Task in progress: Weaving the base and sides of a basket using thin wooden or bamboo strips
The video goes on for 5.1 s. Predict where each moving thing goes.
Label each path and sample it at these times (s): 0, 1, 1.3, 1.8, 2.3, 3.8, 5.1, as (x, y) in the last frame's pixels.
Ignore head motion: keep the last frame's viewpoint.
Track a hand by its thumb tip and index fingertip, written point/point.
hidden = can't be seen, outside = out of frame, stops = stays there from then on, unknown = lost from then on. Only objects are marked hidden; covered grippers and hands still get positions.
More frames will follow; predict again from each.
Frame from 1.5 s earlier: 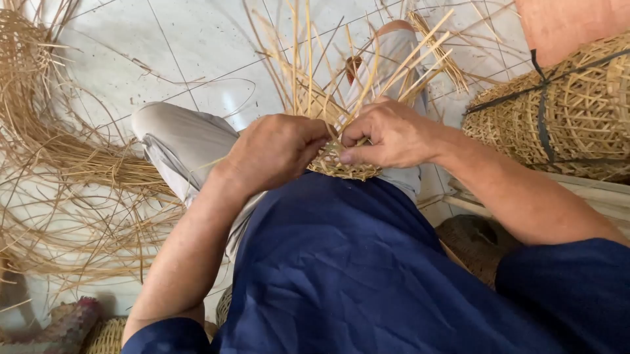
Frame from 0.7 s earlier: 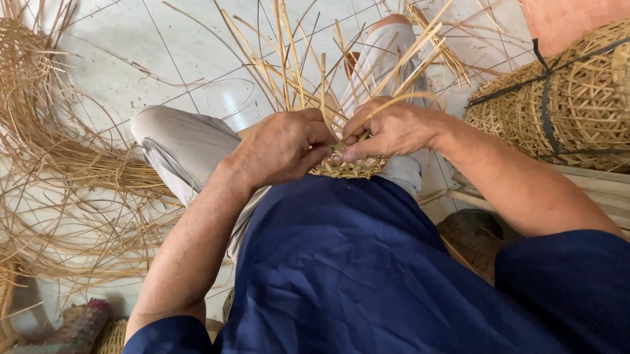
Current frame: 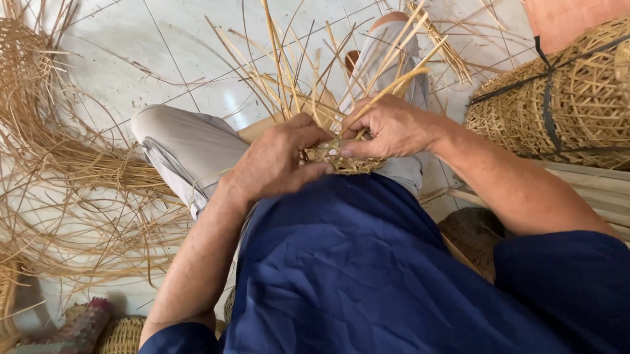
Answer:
left hand: (332, 167)/(333, 141) (336, 164)/(339, 137) (336, 166)/(337, 136) (337, 166)/(330, 141) (334, 168)/(331, 142) (331, 161)/(335, 128) (337, 165)/(322, 123)
right hand: (340, 154)/(353, 153) (345, 148)/(362, 153) (348, 122)/(348, 119) (318, 133)/(315, 116) (357, 141)/(358, 135) (344, 132)/(336, 133) (350, 118)/(338, 119)

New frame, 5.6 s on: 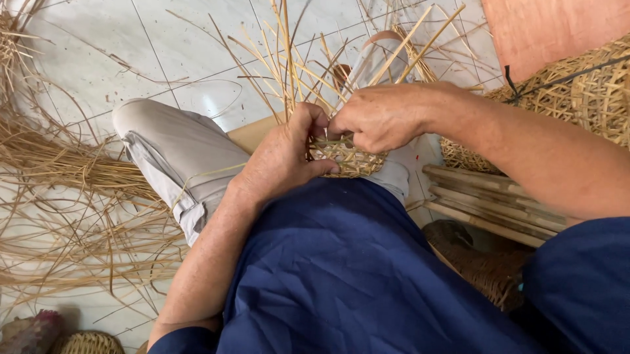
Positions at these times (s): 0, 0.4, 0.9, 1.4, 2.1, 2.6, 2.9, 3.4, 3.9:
small unfinished woven bamboo basket: (343, 152) (344, 155) (338, 156) (338, 156) (340, 156) (338, 159) (339, 162) (329, 152) (326, 156)
long thin greenish bamboo weaving strip: (212, 172) (213, 172) (211, 173) (212, 171) (259, 129) (270, 98) (262, 100) (241, 192) (301, 172)
left hand: (335, 170)/(320, 124) (336, 173)/(321, 125) (336, 177)/(322, 127) (334, 176)/(323, 130) (313, 150)/(329, 126) (302, 133)/(294, 145) (306, 142)/(300, 154) (289, 196)/(269, 196) (255, 153)/(270, 163)
right hand: (352, 133)/(343, 143) (345, 147)/(348, 154) (348, 163)/(343, 161) (337, 150)/(343, 160) (337, 150)/(350, 159) (338, 153)/(339, 161) (332, 154)/(336, 164) (339, 161)/(358, 169) (340, 169)/(336, 176)

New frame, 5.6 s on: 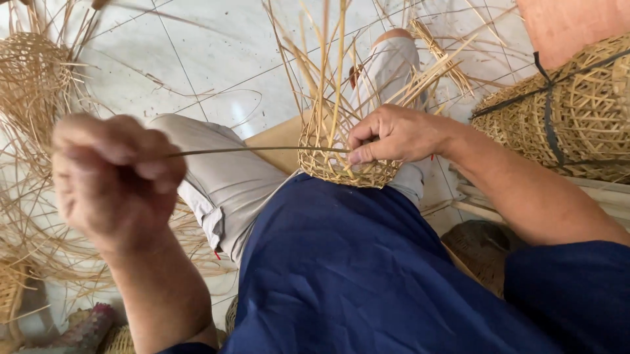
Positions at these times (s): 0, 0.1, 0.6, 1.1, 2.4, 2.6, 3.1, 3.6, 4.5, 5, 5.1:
small unfinished woven bamboo basket: (341, 153) (342, 153) (331, 153) (344, 153) (352, 159) (353, 160) (354, 160) (350, 160) (350, 161) (347, 165) (347, 165)
long thin greenish bamboo weaving strip: (217, 150) (203, 155) (267, 196) (206, 151) (215, 169) (225, 167) (228, 165) (224, 175) (212, 175) stops
left hand: (69, 154)/(113, 162) (20, 169)/(57, 166) (255, 227)/(257, 207) (329, 140)/(332, 123) (337, 152)/(328, 157) (340, 151)/(341, 151) (337, 165)/(350, 151) (335, 159)/(340, 149) (341, 157)/(339, 155) (340, 166)/(333, 165) (340, 165)/(331, 164)
right hand: (351, 162)/(358, 169) (353, 158)/(361, 166) (340, 162)/(359, 161) (354, 153)/(382, 148) (355, 158)/(369, 162) (359, 157)/(374, 161) (360, 162)/(377, 167) (356, 158)/(367, 163) (351, 163)/(369, 169) (348, 171)/(358, 174) (349, 170)/(358, 174)

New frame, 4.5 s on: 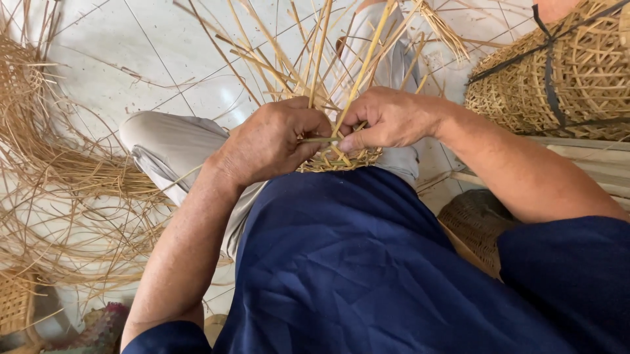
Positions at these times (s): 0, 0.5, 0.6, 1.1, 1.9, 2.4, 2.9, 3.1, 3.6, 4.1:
long thin greenish bamboo weaving strip: (187, 175) (188, 174) (190, 172) (201, 169) (206, 164) (200, 174) stops
left hand: (327, 143)/(325, 141) (326, 152)/(318, 152) (326, 152)/(316, 151) (319, 144)/(324, 143) (328, 147)/(332, 141) (323, 147)/(329, 143) (317, 145)/(327, 141) (327, 142)/(336, 137) stops
right hand: (338, 148)/(358, 153) (336, 157)/(347, 160) (336, 157)/(347, 159) (339, 152)/(356, 154) (345, 134)/(357, 149) (340, 147)/(335, 155) (344, 148)/(335, 141) (349, 166)/(350, 139) (349, 163)/(357, 134) (349, 126)/(341, 122)

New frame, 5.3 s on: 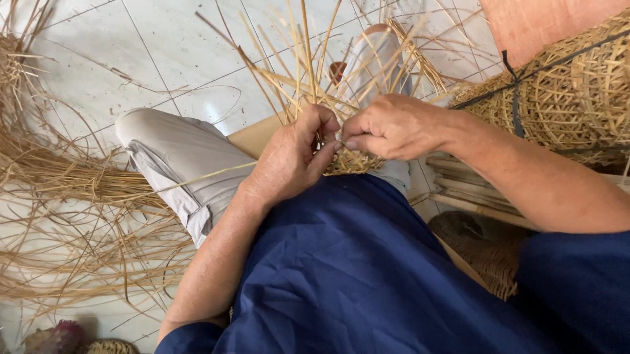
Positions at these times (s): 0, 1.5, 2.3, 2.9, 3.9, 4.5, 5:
small unfinished woven bamboo basket: (345, 152) (342, 154) (331, 145) (333, 147) (329, 148) (347, 151) (345, 153)
long thin greenish bamboo weaving strip: (212, 174) (181, 268) (223, 235) (204, 204) (331, 196) (204, 193) (204, 192)
left hand: (338, 147)/(333, 127) (320, 140)/(315, 142) (243, 205)/(242, 195) (217, 216)/(213, 212) (316, 213)/(309, 216) (332, 144)/(341, 137) (340, 148)/(335, 143)
right hand: (343, 143)/(359, 157) (343, 147)/(347, 156) (343, 156)/(366, 161) (347, 154)/(361, 162) (343, 154)/(352, 167) (351, 163)/(361, 168) (352, 157)/(363, 162)

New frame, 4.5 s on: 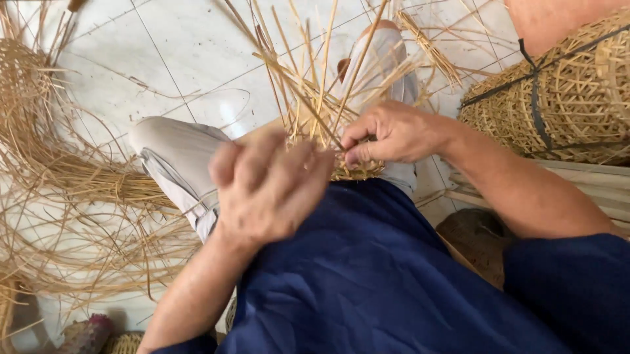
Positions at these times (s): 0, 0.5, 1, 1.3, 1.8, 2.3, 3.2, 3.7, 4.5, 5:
small unfinished woven bamboo basket: (343, 152) (341, 155) (342, 155) (343, 155) (343, 157) (329, 147) (312, 152) (308, 150) (324, 149) (325, 149)
long thin greenish bamboo weaving strip: (202, 199) (202, 197) (203, 187) (203, 180) (217, 161) hidden hidden hidden (210, 187) (208, 187)
left hand: (317, 150)/(326, 143) (334, 151)/(330, 145) (333, 143)/(325, 147) (330, 143)/(330, 148) (338, 147)/(328, 147) (315, 135)/(305, 135) (288, 147)/(295, 143) (285, 147)/(288, 131) (310, 143)/(315, 142) (308, 155)/(318, 141)
right hand: (346, 165)/(358, 169) (350, 158)/(362, 163) (353, 153)/(363, 158) (350, 154)/(361, 159) (352, 157)/(364, 161) (335, 141)/(355, 147) (316, 153)/(331, 156) (318, 151)/(337, 153) (322, 150)/(343, 157) (330, 146)/(345, 156)

